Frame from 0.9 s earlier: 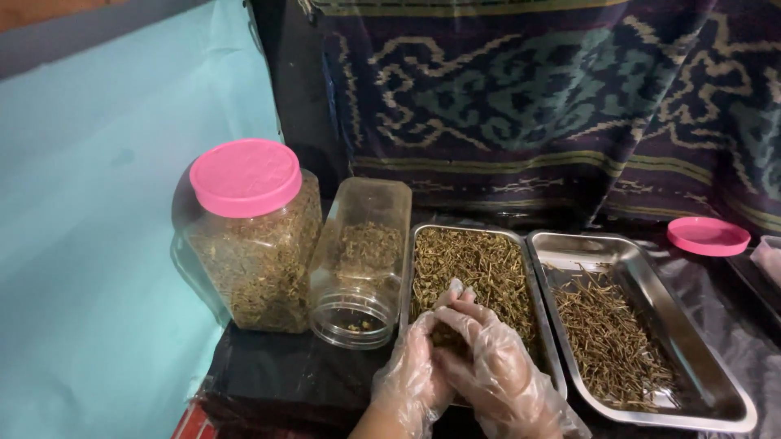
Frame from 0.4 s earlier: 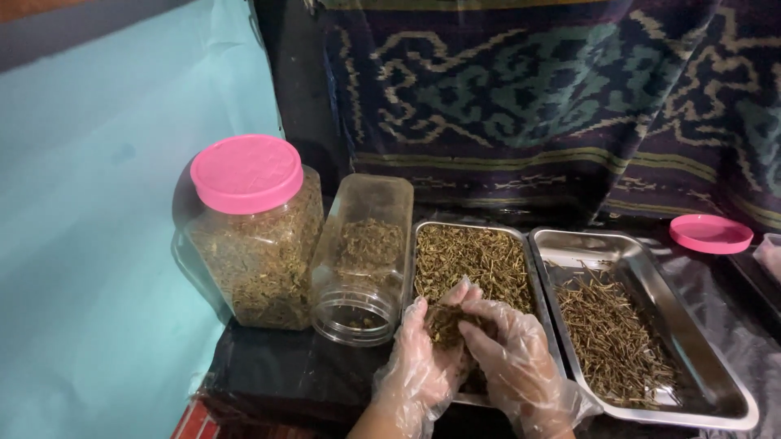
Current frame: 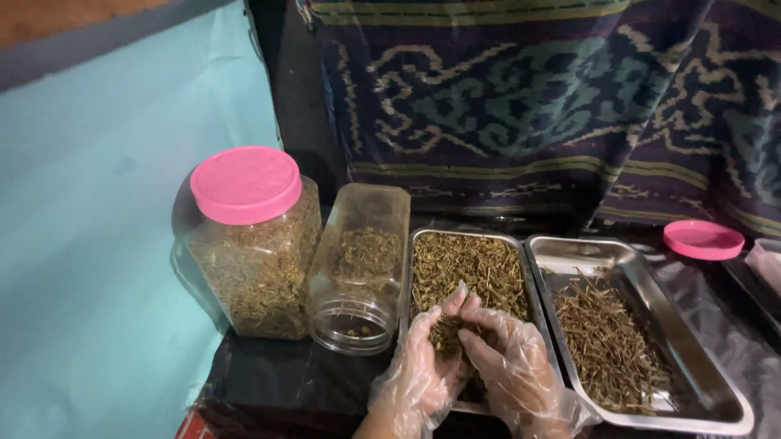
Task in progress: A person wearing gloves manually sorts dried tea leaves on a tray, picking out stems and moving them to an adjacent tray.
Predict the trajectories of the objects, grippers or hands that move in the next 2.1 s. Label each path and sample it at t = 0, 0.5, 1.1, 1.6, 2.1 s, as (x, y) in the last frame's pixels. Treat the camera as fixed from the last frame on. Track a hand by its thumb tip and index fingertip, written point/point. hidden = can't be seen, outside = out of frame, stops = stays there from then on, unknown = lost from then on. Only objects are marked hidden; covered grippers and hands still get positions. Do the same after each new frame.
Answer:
right hand: (461, 336)/(453, 320) (473, 307)/(445, 309) (444, 329)/(436, 324) (468, 312)/(454, 315) (632, 318)/(621, 310)

